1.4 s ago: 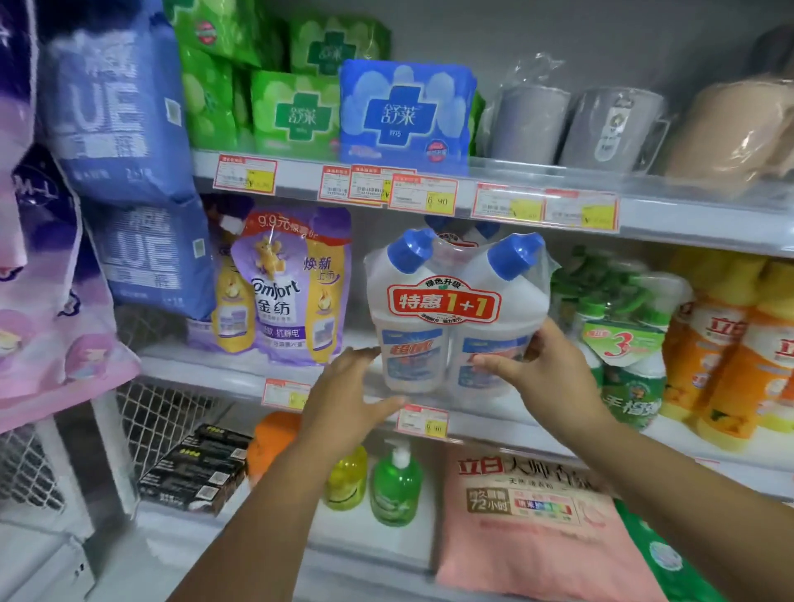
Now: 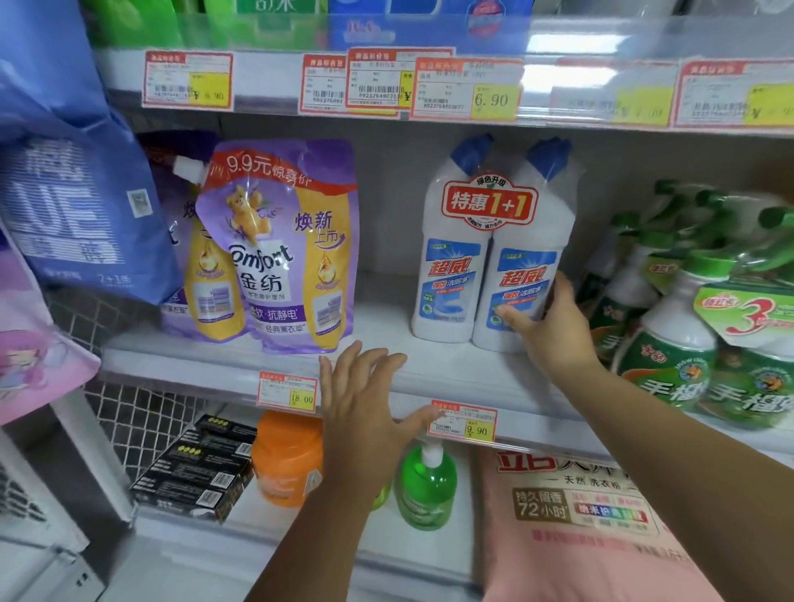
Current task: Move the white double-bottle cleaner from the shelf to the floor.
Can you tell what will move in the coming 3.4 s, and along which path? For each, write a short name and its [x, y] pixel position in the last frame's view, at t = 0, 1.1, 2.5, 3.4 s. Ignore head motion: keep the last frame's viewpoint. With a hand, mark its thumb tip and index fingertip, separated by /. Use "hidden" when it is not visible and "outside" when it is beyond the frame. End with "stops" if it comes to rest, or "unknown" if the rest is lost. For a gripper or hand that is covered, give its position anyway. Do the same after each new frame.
white double-bottle cleaner pack with blue caps: [493, 246] [501, 260] hidden hidden
white double-bottle cleaner pack with blue caps: hidden outside [502, 277] [491, 265]
left hand: [436, 402]/[402, 361] outside [442, 344]/[432, 308] [435, 338]/[397, 289]
right hand: [499, 306]/[530, 277] outside [522, 347]/[553, 310] [511, 347]/[562, 294]

